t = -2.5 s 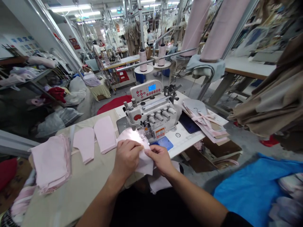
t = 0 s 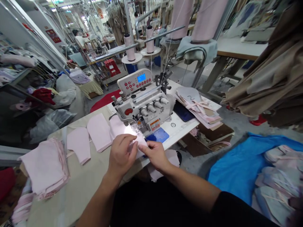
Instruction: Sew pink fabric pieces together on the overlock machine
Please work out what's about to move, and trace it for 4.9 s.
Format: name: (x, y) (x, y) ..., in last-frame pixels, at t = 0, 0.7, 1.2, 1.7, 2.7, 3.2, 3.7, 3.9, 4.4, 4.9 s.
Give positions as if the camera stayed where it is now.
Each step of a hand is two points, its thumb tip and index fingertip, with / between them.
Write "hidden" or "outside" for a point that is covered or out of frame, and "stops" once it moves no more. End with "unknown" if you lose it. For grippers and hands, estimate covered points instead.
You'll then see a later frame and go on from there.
pink two-layer fabric panel: (127, 131) (123, 129) (127, 131) (118, 125) (153, 165) (168, 172) (165, 166) (160, 171) (161, 163) (161, 163)
tapered pink fabric piece: (79, 144) (79, 144) (79, 144) (79, 144) (79, 144) (79, 144) (79, 144) (79, 144) (79, 144) (72, 147)
left hand: (135, 143)/(136, 137) (137, 143)/(137, 138) (130, 132)/(128, 130) (119, 125)/(119, 122) (156, 181)/(162, 173) (156, 172)/(156, 168) (154, 173)/(151, 164) (155, 175)/(151, 165) (96, 163)/(100, 164) (76, 153)/(81, 152)
right hand: (139, 146)/(143, 153) (139, 147)/(145, 154) (141, 138)/(144, 148) (140, 144)/(143, 153) (152, 150)/(152, 147) (177, 158)/(179, 157) unknown

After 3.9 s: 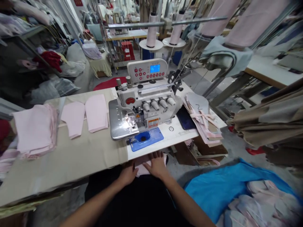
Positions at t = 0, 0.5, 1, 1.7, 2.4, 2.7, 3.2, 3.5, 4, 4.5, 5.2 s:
tapered pink fabric piece: (73, 118) (73, 118) (66, 119) (47, 154) (42, 160) (42, 160) (42, 160) (42, 160) (33, 171) (34, 175) (81, 154)
rounded pink fabric piece: (97, 113) (97, 113) (97, 113) (97, 113) (97, 113) (97, 112) (67, 196) (79, 164) (83, 160) (81, 163) (116, 145)
left hand: (138, 170)/(137, 160) (84, 143)/(87, 144) (67, 126)/(72, 127) (33, 166)/(44, 159) (88, 131)/(91, 131) (97, 121)/(97, 121) outside/(26, 219) (48, 166)/(53, 164) (53, 166)/(57, 163) (94, 140)/(91, 140) (114, 126)/(115, 125)
right hand: (146, 163)/(148, 153) (143, 169)/(147, 158) (123, 171)/(115, 170) (93, 142)/(88, 145) (94, 169)/(100, 164) (96, 168)/(98, 164) (98, 174)/(85, 176) (97, 152)/(95, 142) (103, 147)/(103, 143) (104, 147)/(105, 143) (122, 142)/(124, 146)

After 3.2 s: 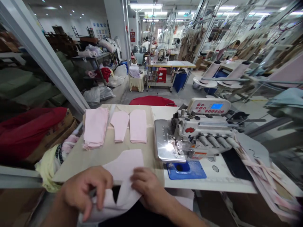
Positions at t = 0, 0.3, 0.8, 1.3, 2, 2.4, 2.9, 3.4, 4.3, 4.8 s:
tapered pink fabric piece: (123, 164) (123, 164) (111, 167) (110, 171) (179, 176) (208, 178) (210, 168) (215, 174) (207, 176) (209, 174)
rounded pink fabric piece: (116, 201) (117, 168) (119, 165) (118, 167) (158, 164) (170, 166) (171, 159) (171, 160) (166, 158) (167, 158)
left hand: (95, 219)/(98, 210) (99, 161)/(100, 159) (100, 161)/(101, 159) (136, 150)/(132, 149) (165, 146)/(165, 145) (175, 150)/(176, 150) (173, 149)/(177, 149) (180, 158)/(182, 162) (181, 176)/(176, 162) (182, 181)/(177, 168)
right hand: (139, 190)/(129, 186) (138, 164)/(138, 153) (142, 160)/(141, 156) (142, 161)/(143, 157) (172, 166)/(170, 170) (169, 171)/(166, 168) (168, 166)/(165, 169) (181, 167)/(178, 167) (186, 167)/(183, 170) (186, 178)/(182, 179)

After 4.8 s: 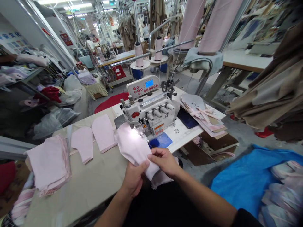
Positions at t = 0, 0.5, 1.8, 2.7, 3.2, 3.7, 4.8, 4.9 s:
tapered pink fabric piece: (134, 149) (131, 139) hidden (154, 164) (168, 186) (167, 171) (168, 168) (168, 168)
rounded pink fabric piece: (136, 148) (132, 138) hidden (154, 162) (167, 184) (167, 170) (168, 168) (168, 168)
left hand: (148, 160)/(145, 150) (158, 182)/(159, 176) unknown
right hand: (148, 156)/(149, 157) (145, 147)/(146, 150) (143, 149)/(147, 155) (154, 145)/(151, 148) (179, 172)/(181, 170) (179, 157)/(180, 160) unknown

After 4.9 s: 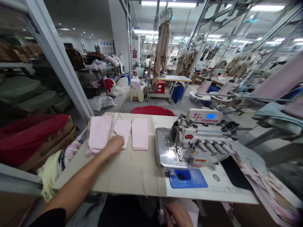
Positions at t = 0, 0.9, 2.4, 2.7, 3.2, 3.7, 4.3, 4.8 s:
tapered pink fabric piece: (122, 131) (119, 158) (130, 179) (132, 174) (128, 181) stops
rounded pink fabric piece: (140, 134) (140, 134) (140, 134) (140, 134) (141, 131) (144, 156) (119, 170) (119, 171)
left hand: (123, 141)/(123, 142) (95, 170)/(103, 167) (130, 166)/(131, 162) (133, 158)/(132, 159) (144, 145)/(143, 145) (146, 162)/(148, 167) (100, 171)/(101, 169) (100, 170)/(101, 169)
right hand: (167, 210)/(163, 205) (139, 165)/(135, 165) (149, 178)/(146, 181) (144, 188)/(143, 179) (139, 202)/(144, 187) (152, 182)/(158, 164) (142, 171)/(141, 162) (137, 174)/(139, 177)

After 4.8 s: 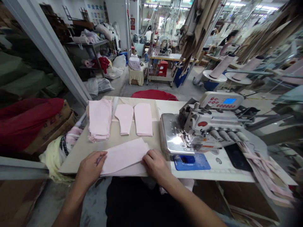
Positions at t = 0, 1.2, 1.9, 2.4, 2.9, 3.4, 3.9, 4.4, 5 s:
tapered pink fabric piece: (133, 170) (137, 167) (181, 158) (193, 161) (192, 152) (191, 153) (189, 156) (188, 153) (188, 143)
rounded pink fabric piece: (125, 156) (135, 162) (173, 153) (181, 158) (181, 150) (178, 149) (177, 153) (177, 150) (176, 140)
left hand: (106, 156)/(106, 154) (147, 145)/(143, 143) (179, 135)/(179, 136) (188, 147)/(190, 147) (184, 146)/(189, 151) (187, 153)/(195, 154) (192, 167)/(183, 154) (196, 174)/(187, 159) (209, 209)/(203, 203)
right hand: (143, 159)/(145, 162) (148, 166)/(148, 158) (186, 158)/(181, 160) (177, 164)/(175, 160) (181, 159)/(178, 155) (193, 158)/(190, 159) (198, 160)/(194, 161) (197, 169)/(192, 169) (196, 159)/(192, 159)

